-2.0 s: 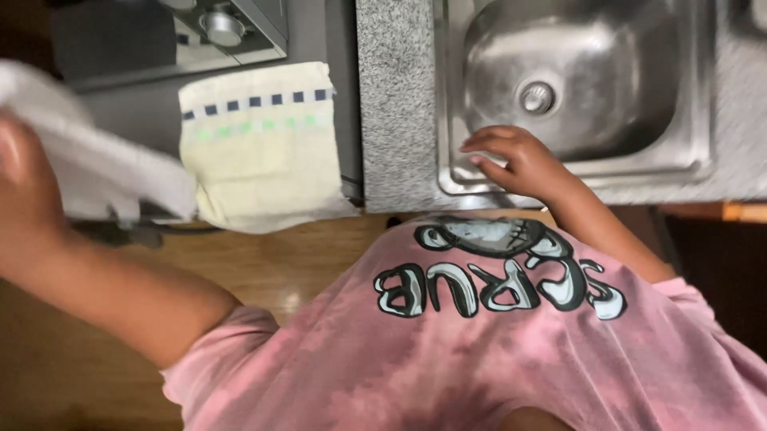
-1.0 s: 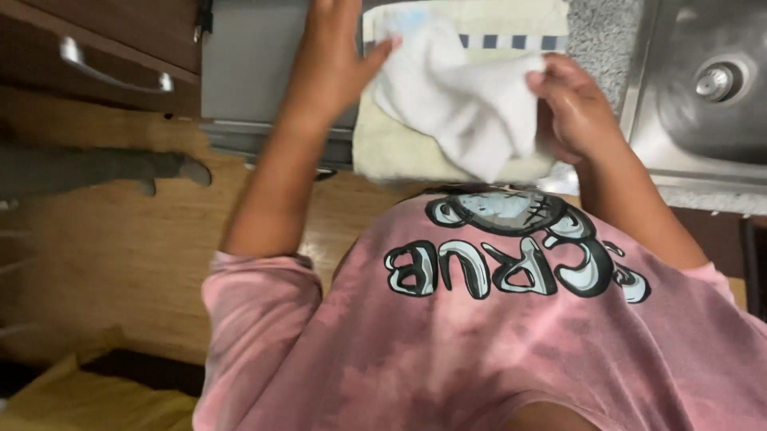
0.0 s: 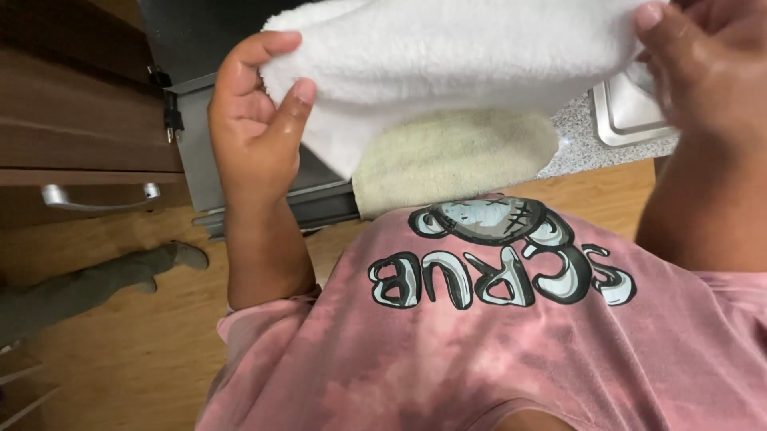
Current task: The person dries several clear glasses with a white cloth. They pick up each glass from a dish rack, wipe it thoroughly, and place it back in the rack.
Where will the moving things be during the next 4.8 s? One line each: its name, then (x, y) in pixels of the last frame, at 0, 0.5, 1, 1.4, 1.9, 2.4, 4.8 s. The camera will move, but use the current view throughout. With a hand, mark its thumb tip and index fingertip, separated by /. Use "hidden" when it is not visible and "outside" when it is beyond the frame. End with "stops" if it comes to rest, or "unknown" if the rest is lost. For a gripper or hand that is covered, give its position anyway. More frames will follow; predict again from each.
white cloth: (449, 57) (460, 96) (470, 57) (486, 64) (616, 93) (606, 136) outside
left hand: (307, 81)/(283, 41) (321, 117)/(331, 76) (354, 35)/(351, 35) (424, 100)/(437, 72) (364, 128)/(361, 101) (434, 153)/(406, 104) (692, 92)/(703, 70)
right hand: (647, 2)/(677, 39) (578, 79)/(570, 52) outside/(608, 4) (529, 71)/(546, 27) (680, 62)/(653, 44) (631, 71)/(618, 84) outside

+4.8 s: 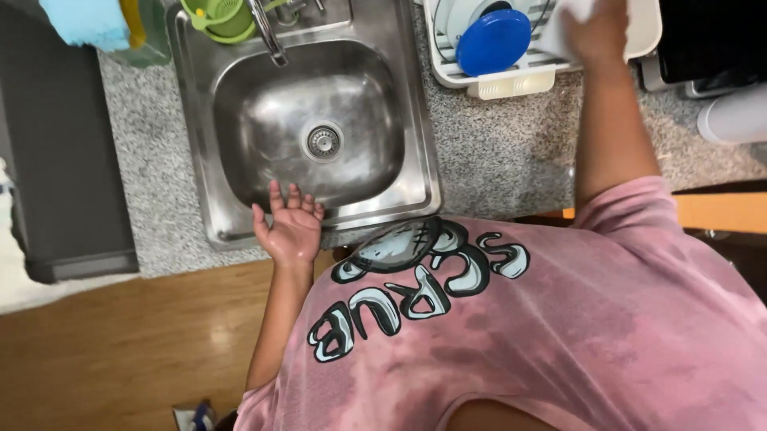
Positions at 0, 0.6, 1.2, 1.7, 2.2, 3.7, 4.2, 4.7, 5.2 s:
white cloth: (561, 26) (467, 89) (330, 181) (269, 161) (262, 163) (269, 158) (311, 158) (285, 148) (358, 130)
clear drinking glass: hidden hidden (301, 142) (277, 150) (269, 139) (274, 147) (298, 171) (301, 158) (336, 153)
left hand: (254, 207)/(274, 187) (301, 195)/(319, 186) (305, 141)/(355, 139) (277, 138)/(296, 135) (265, 128)/(284, 131) (260, 136)/(284, 129) (282, 143)/(309, 144) (288, 124)/(312, 113) (313, 124)/(352, 128)

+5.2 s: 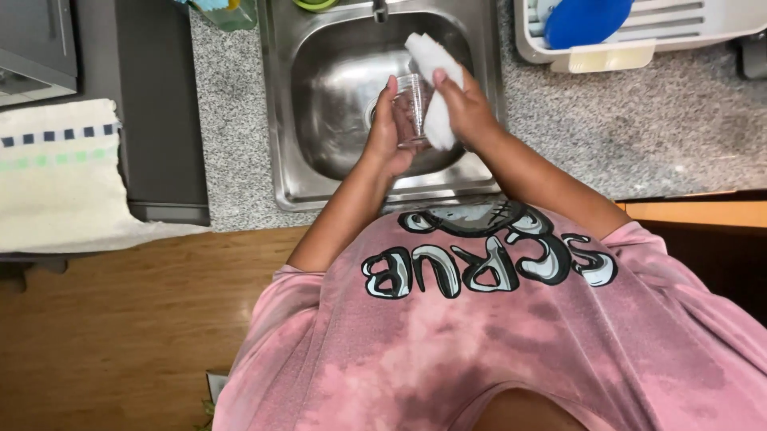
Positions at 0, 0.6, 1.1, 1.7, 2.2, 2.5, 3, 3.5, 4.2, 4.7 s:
white cloth: (437, 86) (513, 101) (540, 73) (610, 64) (646, 35) (656, 12) (655, 14) (555, 58) (462, 82) (424, 63)
clear drinking glass: (410, 110) (503, 134) (507, 102) (586, 94) (618, 61) (638, 57) (640, 54) (520, 47) (442, 102) (412, 85)
left hand: (393, 78)/(428, 86) (498, 102)/(509, 104) (506, 78)/(519, 80) (586, 55)/(599, 63) (635, 30)/(639, 25) (660, 29)/(647, 25) (668, 28)/(633, 17) (531, 18)/(497, 18) (440, 72)/(445, 82) (417, 56)/(430, 61)
right hand: (434, 72)/(429, 50) (501, 80)/(500, 68) (539, 68)/(543, 26) (630, 25)/(611, 47) (643, 44)/(644, 1) (669, 4)/outside outside (554, 67)/(558, 20) (457, 47)/(456, 63) (423, 58)/(423, 24)

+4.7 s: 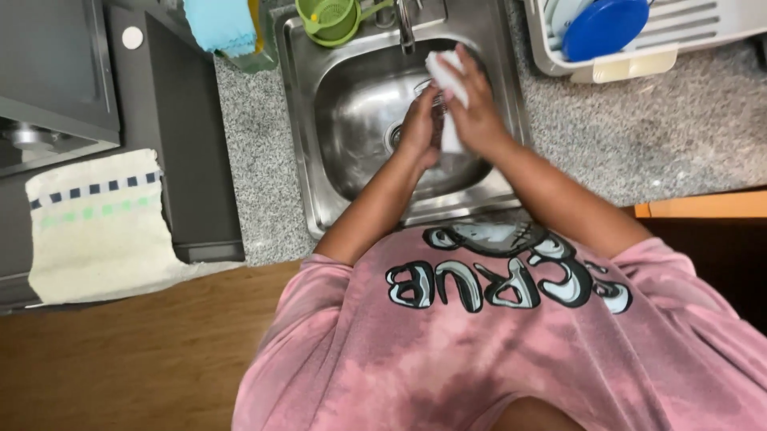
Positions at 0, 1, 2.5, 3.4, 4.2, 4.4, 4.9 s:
white cloth: (448, 91) (405, 106) (347, 139) (360, 126) (381, 131) (356, 147) (397, 122)
clear drinking glass: (435, 113) (399, 125) (354, 165) (375, 152) (399, 158) (400, 156) (403, 148)
left hand: (439, 85)/(451, 88) (383, 77)/(402, 73) (328, 147)/(359, 137) (347, 132)/(379, 131) (395, 148)/(396, 131) (382, 142)/(404, 139) (383, 119)/(407, 112)
right hand: (449, 87)/(445, 55) (412, 134)/(394, 109) (344, 133)/(330, 122) (361, 120)/(346, 110) (376, 129)/(368, 110) (366, 165)/(345, 145) (402, 126)/(391, 100)

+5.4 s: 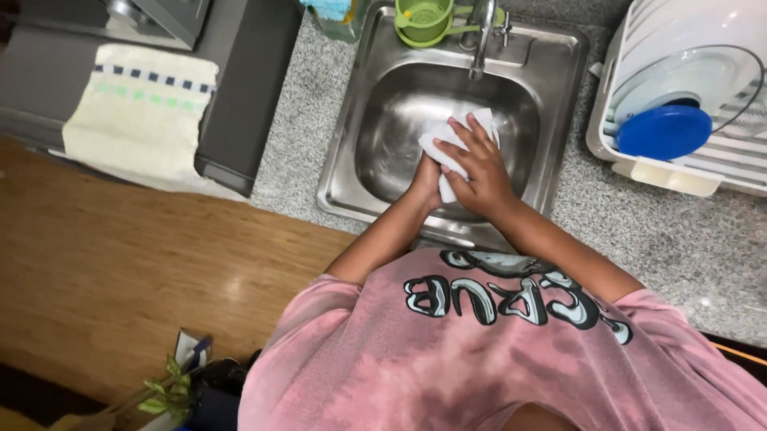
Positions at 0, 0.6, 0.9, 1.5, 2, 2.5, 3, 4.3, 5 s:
white cloth: (453, 146) (586, 173) (622, 200) (714, 188) (766, 183) outside outside outside outside
clear drinking glass: (490, 181) (570, 203) (603, 222) (663, 202) (739, 172) (728, 208) (756, 211) outside outside
left hand: (444, 130)/(467, 138) (555, 161)/(580, 168) (593, 177)/(605, 180) (674, 174)/(692, 179) (758, 133)/(759, 148) (758, 167)/(762, 188) outside outside outside
right hand: (446, 167)/(437, 145) (593, 154)/(589, 148) (616, 186)/(616, 181) (710, 204)/(725, 162) outside outside outside outside (762, 251)/outside

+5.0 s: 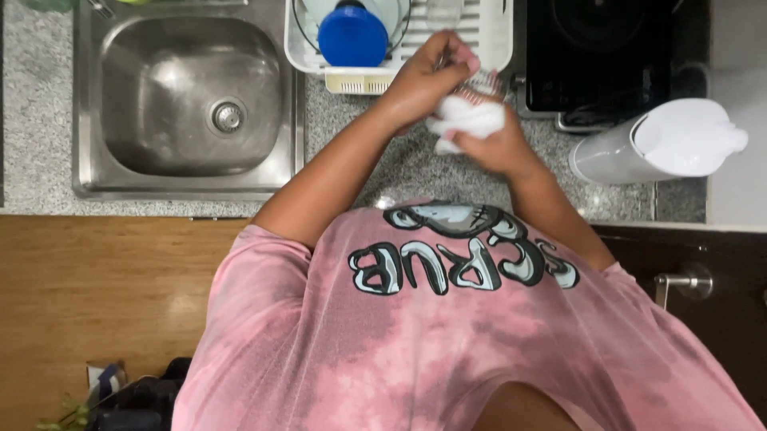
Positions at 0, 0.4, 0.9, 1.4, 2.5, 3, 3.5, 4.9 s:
white cloth: (465, 120) (461, 129) (462, 116) (450, 119) (452, 118) (448, 129) (441, 135) (454, 141)
clear drinking glass: (470, 84) (460, 88) (448, 79) (449, 88) (443, 81) (441, 94) (440, 105) (443, 102)
left hand: (474, 71)/(468, 63) (459, 70)/(467, 60) (451, 65)/(457, 51) (453, 60)/(451, 58) (449, 65)/(452, 56) (440, 69)/(443, 63) (437, 76)/(439, 78) (450, 91)/(453, 76)
right hand: (453, 139)/(452, 102) (448, 139)/(456, 93) (457, 115)/(465, 77) (431, 138)/(441, 87) (453, 113)/(451, 89) (432, 139)/(440, 92) (420, 154)/(431, 102) (442, 152)/(444, 114)

